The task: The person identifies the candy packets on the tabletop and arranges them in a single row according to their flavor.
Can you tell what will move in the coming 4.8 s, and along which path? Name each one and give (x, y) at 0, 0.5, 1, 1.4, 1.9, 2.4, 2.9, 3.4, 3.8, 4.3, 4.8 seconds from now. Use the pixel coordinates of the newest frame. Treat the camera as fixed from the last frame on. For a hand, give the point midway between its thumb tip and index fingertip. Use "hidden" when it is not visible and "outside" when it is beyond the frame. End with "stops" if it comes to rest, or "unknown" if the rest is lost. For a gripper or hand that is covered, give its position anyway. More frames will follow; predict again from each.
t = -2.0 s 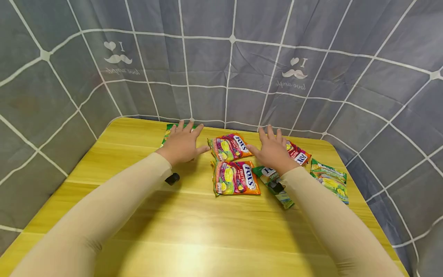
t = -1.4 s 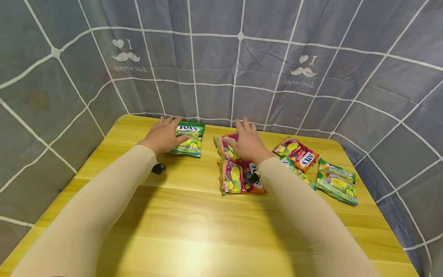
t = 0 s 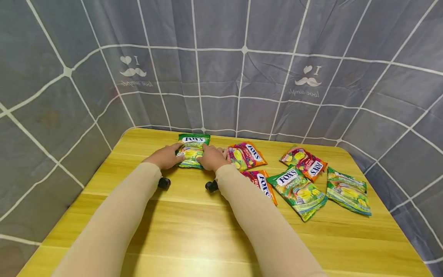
green Fox's candy packet: (192, 150) (189, 150) (174, 155) (161, 164) (152, 175) (149, 177) (145, 175) stops
left hand: (181, 150) (179, 147) (164, 148) (152, 157) (143, 168) (138, 170) (132, 169) stops
right hand: (197, 151) (193, 151) (181, 154) (169, 162) (161, 174) (159, 174) (154, 175) (152, 175) stops

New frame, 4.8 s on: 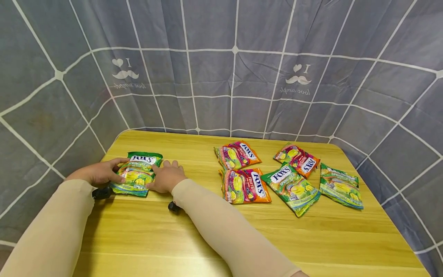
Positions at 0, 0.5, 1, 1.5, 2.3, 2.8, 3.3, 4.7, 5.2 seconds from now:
green Fox's candy packet: (136, 174) (137, 174) (139, 175) (147, 175) stops
green Fox's candy packet: (291, 189) (291, 189) (291, 189) (291, 189) (291, 189) (294, 188) (295, 189) (296, 190) (301, 189)
left hand: (124, 171) (123, 171) (123, 169) (147, 145) (243, 167) (278, 186) (287, 190) (290, 192) (294, 187)
right hand: (144, 176) (144, 176) (147, 171) (176, 151) (268, 159) (291, 172) (295, 181) (295, 183) (299, 180)

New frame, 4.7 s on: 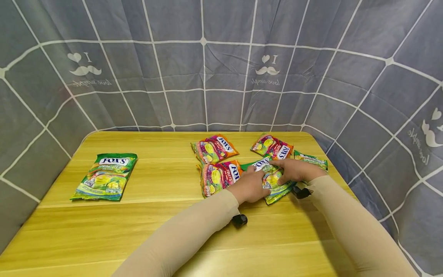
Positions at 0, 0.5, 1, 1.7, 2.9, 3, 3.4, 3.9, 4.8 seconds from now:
green Fox's candy packet: (271, 179) (275, 178) (265, 171) (241, 162) (176, 160) (172, 161) (159, 166) (155, 172) (153, 173)
left hand: (265, 181) (269, 176) (260, 169) (237, 161) (173, 160) (169, 160) (156, 165) (150, 170) (145, 173)
right hand: (271, 173) (274, 170) (266, 162) (245, 154) (183, 155) (179, 156) (167, 161) (163, 168) (161, 173)

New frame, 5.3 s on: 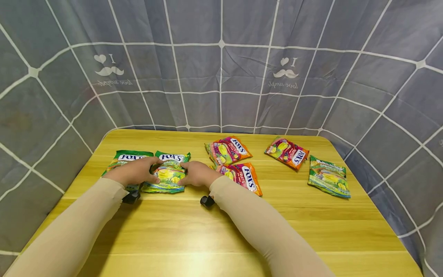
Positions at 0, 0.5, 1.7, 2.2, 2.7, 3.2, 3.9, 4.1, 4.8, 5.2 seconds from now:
left hand: (161, 172) (161, 173) (161, 173) (161, 173) (161, 173) (160, 173) (160, 174) (160, 174) (160, 172) (171, 152)

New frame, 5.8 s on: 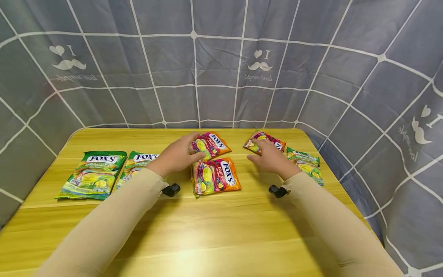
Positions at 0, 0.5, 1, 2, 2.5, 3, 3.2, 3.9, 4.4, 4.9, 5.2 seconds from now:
green Fox's candy packet: (307, 166) (307, 166) (303, 168) (304, 171) (303, 171) (298, 158) (288, 154) (224, 148) (178, 158) (182, 168) (183, 170)
pink and orange Fox's candy packet: (216, 176) (216, 176) (216, 176) (216, 176) (216, 176) (216, 176) (216, 176) (216, 176) (216, 176) (223, 174) (231, 172)
left hand: (201, 143) (257, 157) (285, 170) (294, 179) (295, 175) (286, 159) (277, 151) (215, 142) (170, 155) (172, 166) (175, 171)
right hand: (248, 148) (293, 155) (306, 166) (306, 171) (305, 168) (300, 155) (291, 152) (234, 144) (189, 156) (190, 167) (193, 172)

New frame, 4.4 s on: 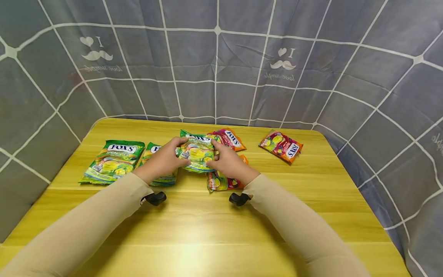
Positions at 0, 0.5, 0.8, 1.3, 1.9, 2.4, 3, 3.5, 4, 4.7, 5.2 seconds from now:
green Fox's candy packet: (197, 152) (199, 162) (200, 165) (201, 166) (200, 166) (200, 167) (200, 167) (200, 167) (201, 167) (201, 167) (205, 176)
pink and orange Fox's candy packet: (226, 178) (241, 170) (249, 169) (251, 169) (251, 169) (251, 169) (251, 169) (251, 169) (251, 169) (251, 169) (243, 172)
left hand: (187, 149) (188, 161) (191, 165) (190, 167) (190, 169) (190, 170) (190, 170) (190, 170) (190, 171) (192, 165) (225, 159)
right hand: (205, 151) (205, 162) (208, 167) (208, 168) (207, 169) (207, 170) (207, 170) (207, 170) (207, 170) (217, 164) (248, 169)

